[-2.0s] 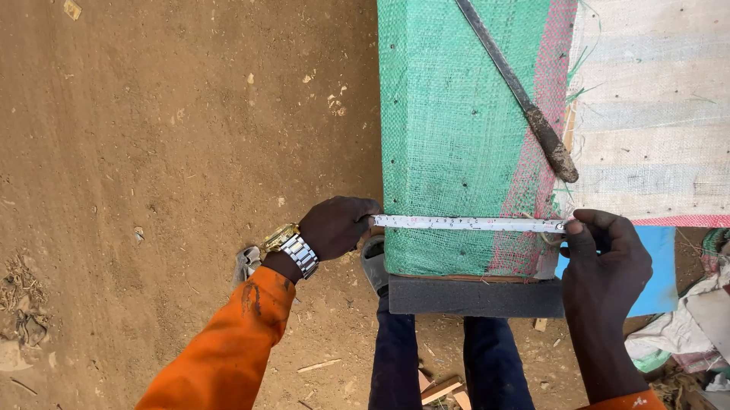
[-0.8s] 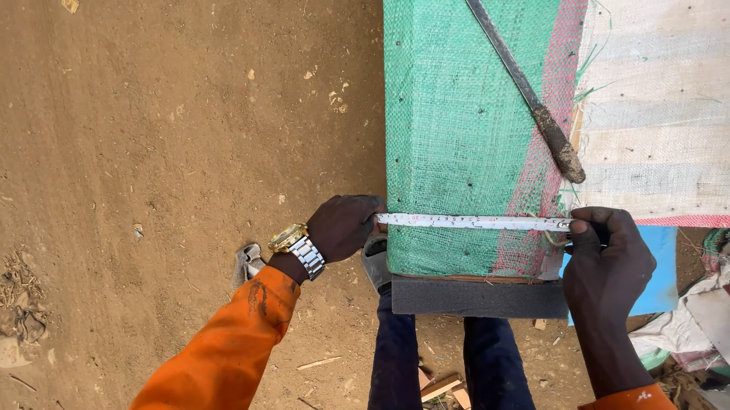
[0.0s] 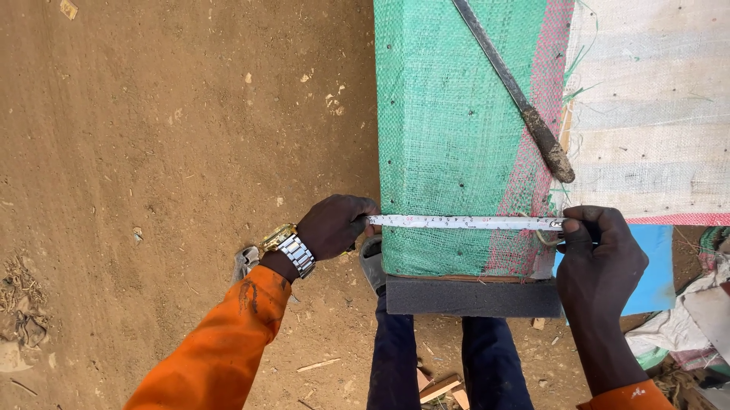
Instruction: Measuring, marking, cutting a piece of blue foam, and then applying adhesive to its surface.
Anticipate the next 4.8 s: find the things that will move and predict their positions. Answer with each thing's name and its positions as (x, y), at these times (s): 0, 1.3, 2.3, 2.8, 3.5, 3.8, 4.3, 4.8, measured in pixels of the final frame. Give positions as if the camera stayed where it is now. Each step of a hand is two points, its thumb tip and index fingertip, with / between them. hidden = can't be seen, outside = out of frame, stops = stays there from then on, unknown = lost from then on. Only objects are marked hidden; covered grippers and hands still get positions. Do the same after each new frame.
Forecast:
yellow tape measure: (374, 220) (341, 240) (340, 243) (339, 242) (335, 273) (358, 317) (431, 358) (556, 359)
hacksaw blade knife with wrapped handle: (513, 88) (513, 88) (513, 88) (513, 88) (513, 88) (519, 86) outside outside
left hand: (364, 216)/(373, 225) (371, 214)/(367, 226) (370, 215)/(369, 225) (374, 213)/(371, 225) (375, 236)/(377, 247) (396, 277)/(400, 284) (483, 315)/(489, 325) (622, 312)/(623, 337)
right hand: (575, 226)/(567, 217) (573, 227)/(570, 216) (565, 224)/(565, 217) (566, 223)/(564, 218) (589, 151)/(603, 133) (545, 132)/(533, 100) outside outside

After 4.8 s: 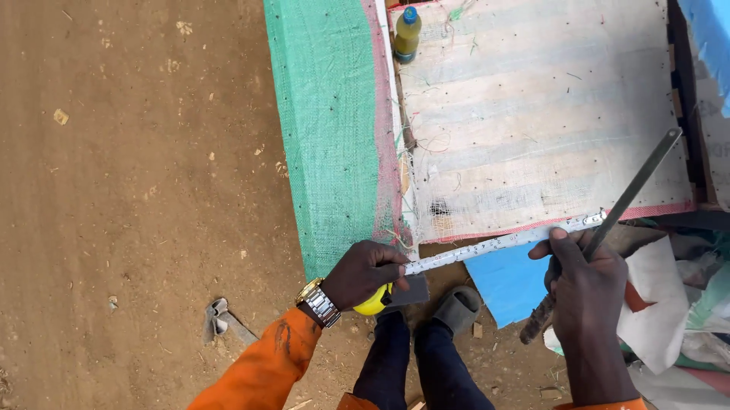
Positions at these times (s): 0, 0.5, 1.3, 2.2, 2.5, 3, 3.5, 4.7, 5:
yellow tape measure: (373, 301) (528, 289) outside (679, 10) (690, 18) (681, 23) (685, 5) outside outside
hacksaw blade knife with wrapped handle: (602, 233) outside outside outside outside outside outside outside outside
left hand: (403, 267)/(410, 283) (562, 257)/(561, 271) outside outside outside outside outside outside outside
right hand: (556, 229)/(558, 256) outside outside outside outside outside outside outside outside

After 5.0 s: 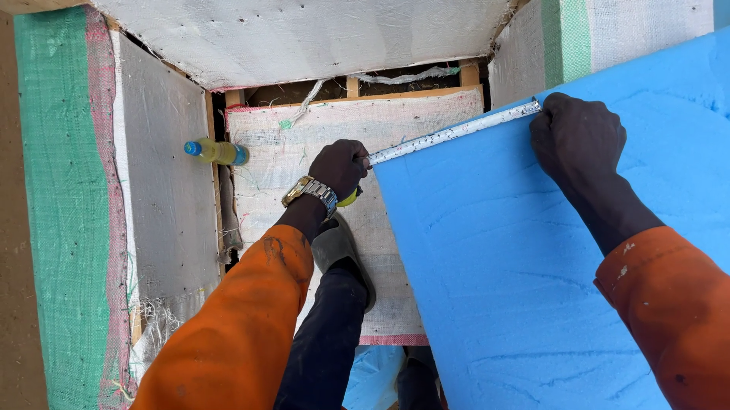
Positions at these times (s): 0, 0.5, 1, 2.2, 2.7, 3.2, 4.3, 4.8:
yellow tape measure: (348, 197) (354, 215) (356, 203) (414, 393) outside (367, 315) (373, 278) (372, 281)
hacksaw blade knife with wrapped handle: (538, 107) (540, 125) (541, 108) (610, 318) (692, 338) outside outside outside
left hand: (362, 163)/(366, 168) (368, 180)/(374, 188) (365, 169)/(371, 174) (426, 350)/(432, 352) (463, 377)/(455, 390) (390, 278)/(390, 292) (388, 245)/(393, 253) (388, 248)/(393, 258)
right hand: (553, 119)/(557, 136) (556, 137)/(554, 151) (556, 122)/(558, 137) (619, 333)/(614, 323) (690, 348)/(689, 349) outside outside outside

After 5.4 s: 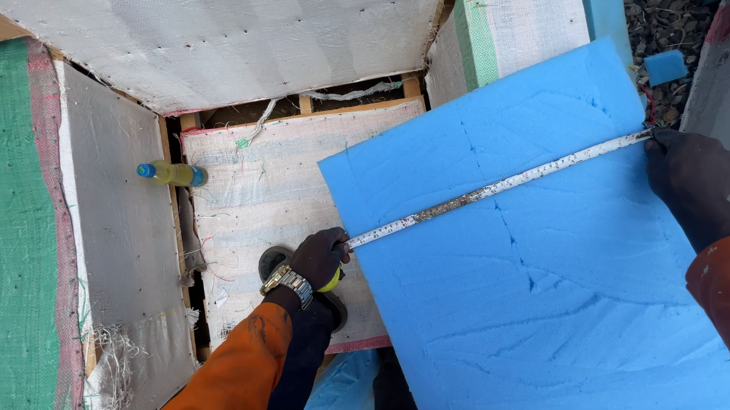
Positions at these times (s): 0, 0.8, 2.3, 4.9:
yellow tape measure: (331, 279) (331, 280) (352, 370) (293, 150)
hacksaw blade knife with wrapped handle: (655, 137) (653, 137) (524, 265) outside
large blue foam sheet: (525, 241) (525, 241) (525, 241) (520, 202)
left hand: (339, 246)/(347, 253) (343, 246)/(348, 254) (368, 331)/(383, 334) (297, 105)/(314, 87)
right hand: (650, 142)/(655, 135) (650, 144)/(656, 138) (531, 277)/(531, 275) outside/(729, 85)

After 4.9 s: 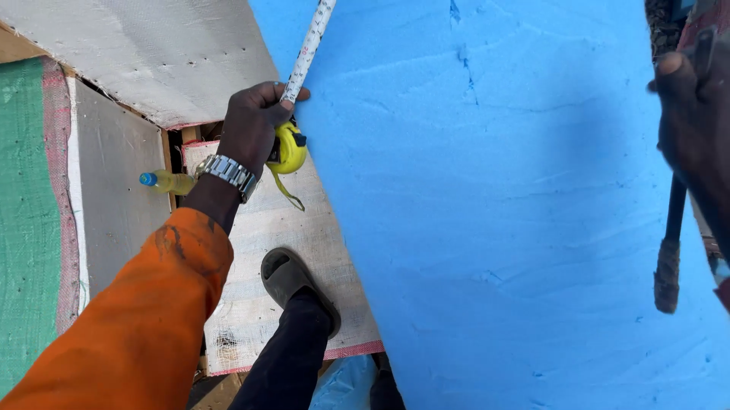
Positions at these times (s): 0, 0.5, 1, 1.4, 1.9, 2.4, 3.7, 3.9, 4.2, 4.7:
yellow tape measure: (287, 148) (295, 258) (296, 228) (289, 216) (293, 214) (331, 301) (363, 388) (361, 392) (368, 409) outside
hacksaw blade knife with wrapped handle: (682, 177) (477, 178) (484, 119) (483, 111) (482, 114) (502, 198) (533, 295) (538, 306) (549, 337) (556, 368)
left hand: (291, 107)/(306, 92) (319, 222)/(330, 226) (315, 195)/(327, 199) (315, 180)/(319, 190) (311, 179)/(320, 184) (347, 263)/(357, 265) (378, 343)/(387, 347) (377, 352)/(386, 357) (385, 371)/(395, 370) outside
right hand: (668, 52)/(661, 80) (478, 182)/(485, 204) (490, 131)/(498, 143) (494, 123)/(497, 137) (493, 127)/(498, 143) (514, 210)/(521, 224) (543, 308)/(552, 320) (548, 320)/(559, 334) (556, 354)/(563, 366) (564, 380)/(568, 386)

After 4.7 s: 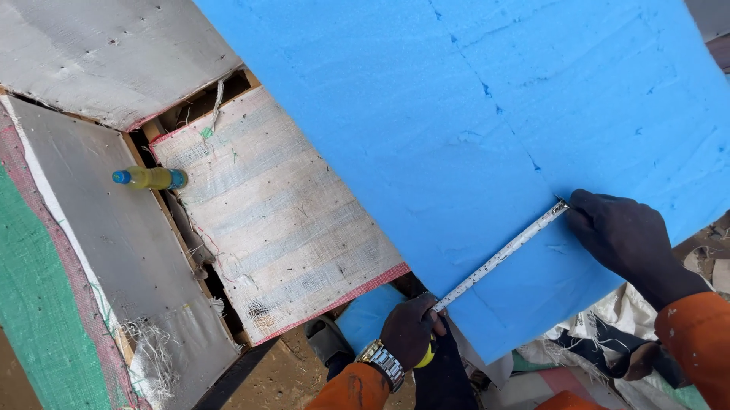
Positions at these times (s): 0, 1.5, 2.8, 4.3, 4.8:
yellow tape measure: (424, 354) (352, 399) (283, 242) (265, 180) (265, 180)
hacksaw blade knife with wrapped handle: (563, 204) hidden (365, 310) outside outside
large blue foam sheet: (490, 125) (490, 125) (490, 125) outside outside
left hand: (430, 311)/(439, 316) (373, 356)/(377, 363) (275, 229)/(277, 232) outside/(197, 5) outside

